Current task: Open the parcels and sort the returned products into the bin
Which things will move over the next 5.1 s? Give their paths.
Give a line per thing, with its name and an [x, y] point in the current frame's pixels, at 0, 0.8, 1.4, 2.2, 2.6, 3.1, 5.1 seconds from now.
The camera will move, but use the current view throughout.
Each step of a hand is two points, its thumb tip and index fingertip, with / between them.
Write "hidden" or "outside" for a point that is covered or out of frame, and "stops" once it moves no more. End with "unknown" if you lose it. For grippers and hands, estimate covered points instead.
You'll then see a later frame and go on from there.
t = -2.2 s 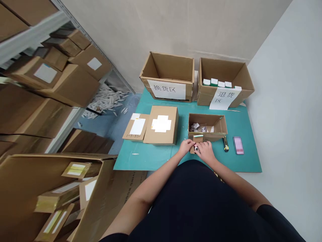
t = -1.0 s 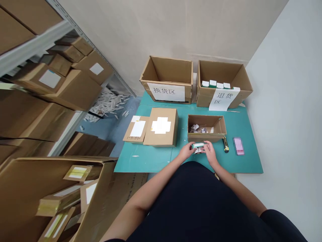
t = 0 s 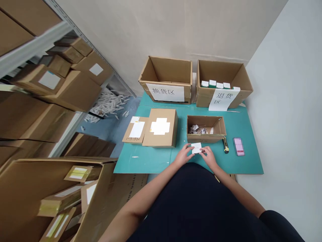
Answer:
small white and green product box: [196, 148] [196, 150] [195, 150] [202, 149] [203, 148] [233, 103] [232, 83]
left hand: [193, 155]/[194, 148] [193, 157]/[195, 151] [194, 157]/[193, 144] [196, 156]/[197, 140] [196, 155]/[200, 135] [225, 112]/[227, 92] [229, 83]/[230, 82]
right hand: [200, 152]/[199, 151] [199, 155]/[198, 155] [196, 156]/[198, 145] [203, 158]/[205, 141] [203, 157]/[209, 138] [230, 114]/[237, 95] unknown

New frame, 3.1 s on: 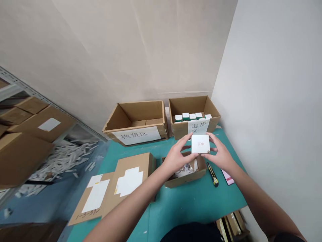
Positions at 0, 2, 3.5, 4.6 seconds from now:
small white and green product box: [200, 144] [203, 112] stops
open cardboard box with paper scraps: [185, 171] [185, 171] [184, 171] outside
left hand: [196, 153]/[193, 133] [201, 112]/[203, 111] [165, 180]/[167, 174] outside

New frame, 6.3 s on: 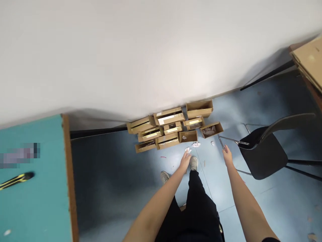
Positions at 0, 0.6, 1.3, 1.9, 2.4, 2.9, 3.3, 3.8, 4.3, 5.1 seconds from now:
right hand: [222, 149]/[224, 145] [172, 162]/[175, 154] outside outside outside unknown

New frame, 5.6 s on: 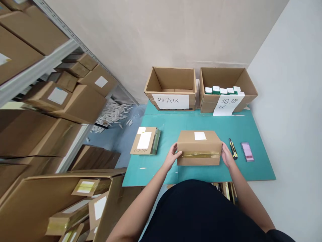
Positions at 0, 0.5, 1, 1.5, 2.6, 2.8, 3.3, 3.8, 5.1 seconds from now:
left hand: [180, 150]/[179, 141] [183, 148]/[181, 143] [179, 150]/[178, 145] [182, 146]/[180, 138] [176, 148]/[180, 149] [183, 149]/[183, 148] [180, 154]/[176, 143] [176, 154]/[177, 149] [183, 151]/[182, 143]
right hand: [223, 144]/[219, 139] [215, 149]/[215, 142] [217, 148]/[217, 145] [215, 147]/[217, 138] [221, 148]/[214, 149] [216, 151]/[214, 146] [215, 152]/[216, 142] [217, 152]/[217, 145] [217, 149]/[214, 143]

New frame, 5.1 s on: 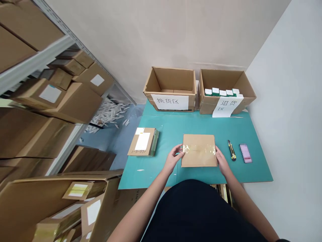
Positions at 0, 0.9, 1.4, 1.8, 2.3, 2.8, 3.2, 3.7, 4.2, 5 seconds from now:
taped cardboard parcel with cross-shaped white label: [199, 151] [211, 149] [201, 151] [200, 151] [209, 149] [194, 148] [205, 147] [204, 151] stops
left hand: [183, 152]/[182, 145] [183, 154]/[182, 149] [181, 156]/[181, 153] [179, 156]/[178, 153] [190, 155]/[190, 151] [179, 154]/[177, 148] [185, 154]/[182, 148] [187, 156]/[185, 152] [185, 158]/[183, 155] [184, 159]/[183, 155]
right hand: [217, 151]/[213, 145] [231, 151]/[231, 146] unknown

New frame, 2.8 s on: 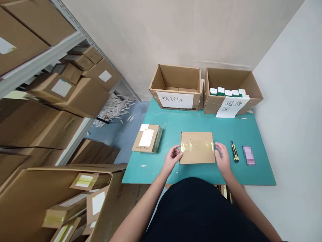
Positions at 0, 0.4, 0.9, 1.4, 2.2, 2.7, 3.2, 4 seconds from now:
taped cardboard parcel with cross-shaped white label: [197, 147] [208, 147] [207, 151] [206, 150] [205, 150] [204, 149] [206, 150] [207, 149]
yellow and black utility knife: [234, 152] [234, 152] [234, 152] [234, 152] [234, 150] [233, 151] [233, 153] [198, 149]
left hand: [181, 153]/[180, 146] [187, 153]/[185, 146] [189, 155]/[187, 151] [187, 157]/[185, 153] [186, 158]/[185, 153] [187, 157]/[184, 153] [189, 156]/[188, 152] [191, 154]/[189, 151]
right hand: [214, 150]/[212, 144] [223, 150]/[225, 143] [228, 153]/[222, 151] unknown

